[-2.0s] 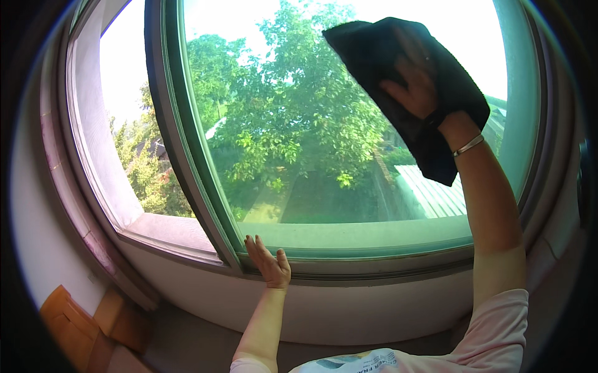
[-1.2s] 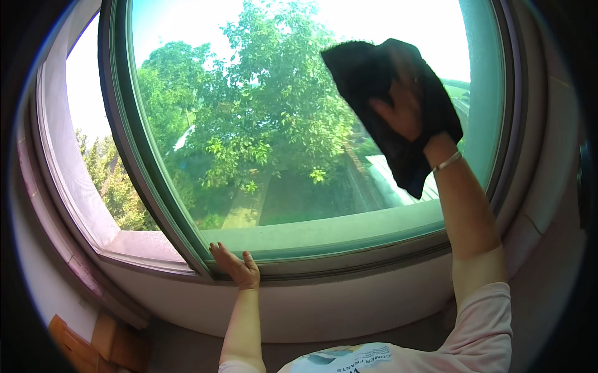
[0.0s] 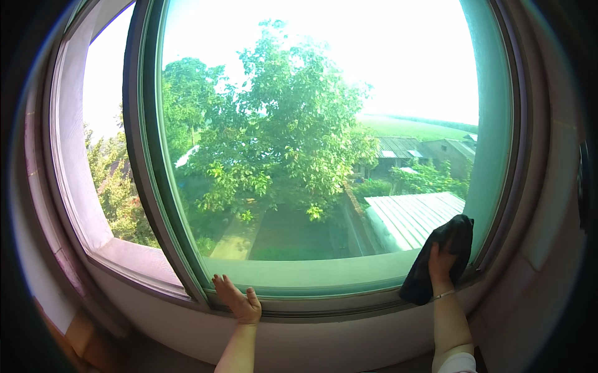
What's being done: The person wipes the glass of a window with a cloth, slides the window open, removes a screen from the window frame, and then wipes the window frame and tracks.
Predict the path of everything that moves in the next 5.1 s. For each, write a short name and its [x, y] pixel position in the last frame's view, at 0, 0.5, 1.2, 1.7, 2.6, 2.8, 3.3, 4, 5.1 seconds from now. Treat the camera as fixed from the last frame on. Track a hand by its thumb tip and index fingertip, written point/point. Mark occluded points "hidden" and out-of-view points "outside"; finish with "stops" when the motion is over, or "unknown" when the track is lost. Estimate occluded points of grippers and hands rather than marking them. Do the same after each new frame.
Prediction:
dark cleaning cloth: [439, 258] [358, 75] [405, 167] [492, 166] [220, 256] [262, 267] [461, 235] [376, 271] [260, 304]
right hand: [435, 240]/[454, 223] [297, 57]/[317, 23] [379, 157]/[395, 134] [480, 135]/[488, 121] [200, 257]/[206, 254] [239, 276]/[237, 260] [442, 236]/[463, 214] [363, 285]/[366, 250] [254, 309]/[239, 292]

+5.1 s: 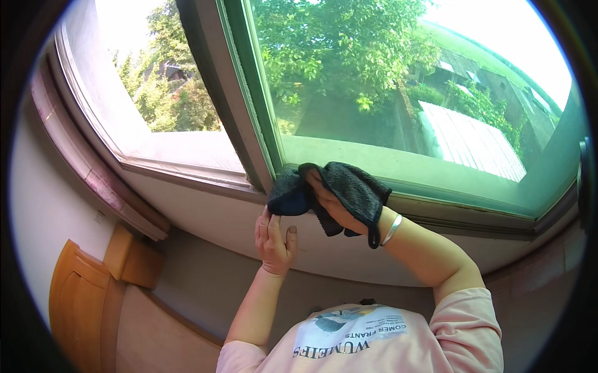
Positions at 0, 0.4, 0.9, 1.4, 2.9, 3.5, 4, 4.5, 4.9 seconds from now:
dark cleaning cloth: [332, 194] [381, 210] [316, 199] [464, 224] [508, 231] [497, 226] [445, 223] [515, 226] [436, 176]
left hand: [292, 226]/[279, 209] [282, 224]/[270, 210] [273, 224]/[263, 210] [326, 200]/[327, 189] [367, 208]/[375, 200] [394, 206]/[400, 203] [393, 204]/[401, 201] [383, 213]/[392, 207] [382, 209]/[387, 205]
right hand: [324, 199]/[309, 179] [375, 209]/[364, 193] [295, 199]/[300, 198] [462, 218]/[467, 208] [516, 220]/[525, 218] [497, 215]/[508, 210] [452, 213]/[460, 205] [520, 211]/[521, 206] [424, 182]/[424, 168]

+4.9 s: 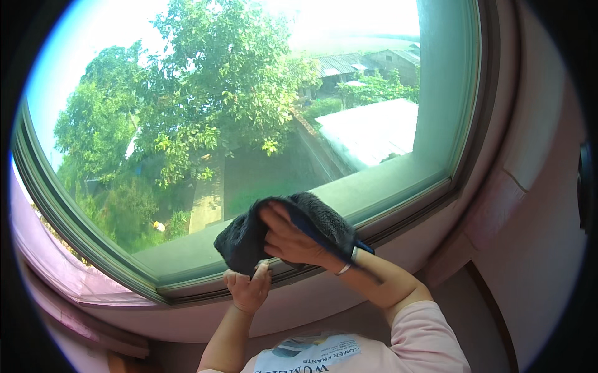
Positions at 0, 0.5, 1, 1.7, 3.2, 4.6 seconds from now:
dark cleaning cloth: [280, 228] [451, 171] [219, 209] [193, 286] [244, 283] [428, 210]
left hand: [267, 272]/[266, 268] [271, 272]/[272, 265] [246, 301]/[243, 292] [207, 325]/[201, 317] [194, 335]/[190, 328] [193, 304]/[182, 288]
right hand: [268, 242]/[263, 228] [444, 147]/[450, 142] [202, 216]/[197, 187] [172, 296]/[176, 294] [247, 290]/[250, 286] [426, 196]/[436, 185]

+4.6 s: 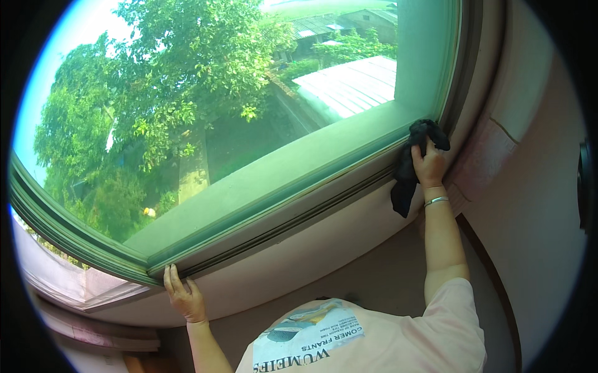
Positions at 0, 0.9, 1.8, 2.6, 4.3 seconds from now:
dark cleaning cloth: [416, 159] [345, 222] [226, 284] [204, 287] [385, 186]
left hand: [185, 280]/[172, 265] [196, 283]/[189, 269] [197, 320]/[190, 312] [202, 319]/[195, 312] [189, 265]/[181, 260]
right hand: [413, 144]/[422, 133] [345, 197]/[361, 199] [223, 270]/[232, 261] [212, 284]/[194, 272] [393, 180]/[396, 163]

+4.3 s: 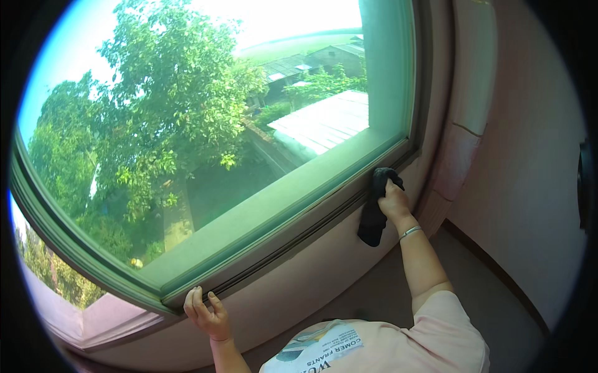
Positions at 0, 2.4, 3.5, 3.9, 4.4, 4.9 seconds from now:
dark cleaning cloth: [378, 203] hidden [364, 177] [308, 210] [266, 236] [263, 236]
green-tinted sliding window pane: [201, 112] [169, 158] [95, 209] [79, 209] [47, 192] [46, 180]
framed mesh window screen: [51, 275] [51, 275] [54, 269] [41, 256] hidden hidden
left hand: [206, 295]/[198, 289] [244, 272]/[241, 265] [194, 279]/[169, 276] [187, 281]/[161, 279] [162, 268]/[137, 265] [180, 256]/[156, 252]
right hand: [384, 197]/[385, 182] [424, 118]/[428, 115] [369, 148]/[368, 137] [306, 185]/[300, 172] [260, 222]/[254, 215] [264, 236]/[255, 221]

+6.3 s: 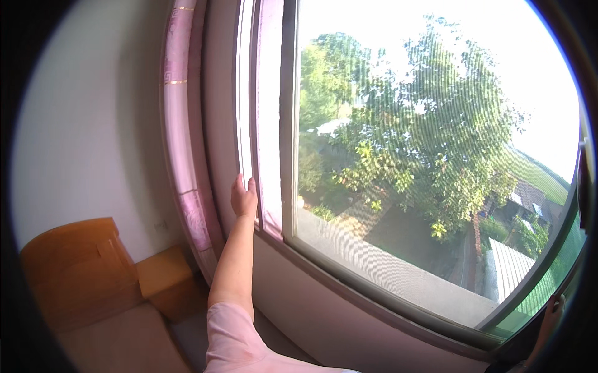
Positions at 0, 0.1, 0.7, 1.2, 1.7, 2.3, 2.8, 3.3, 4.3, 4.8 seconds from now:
dark cleaning cloth: [519, 352] [520, 353] [520, 345] [510, 348] [505, 358] outside outside outside outside outside
framed mesh window screen: [397, 145] [408, 119] [437, 90] [445, 90] [454, 104] [453, 189] [440, 217] [377, 240] [327, 305] [277, 292]
left hand: [250, 179]/[240, 176] [257, 172]/[248, 170] [266, 176]/[264, 177] [257, 181]/[257, 181] [249, 181]/[250, 180] [228, 175]/[230, 174] [231, 180]/[235, 179] [222, 199]/[222, 199] [215, 258]/[216, 260] [190, 237]/[195, 243]

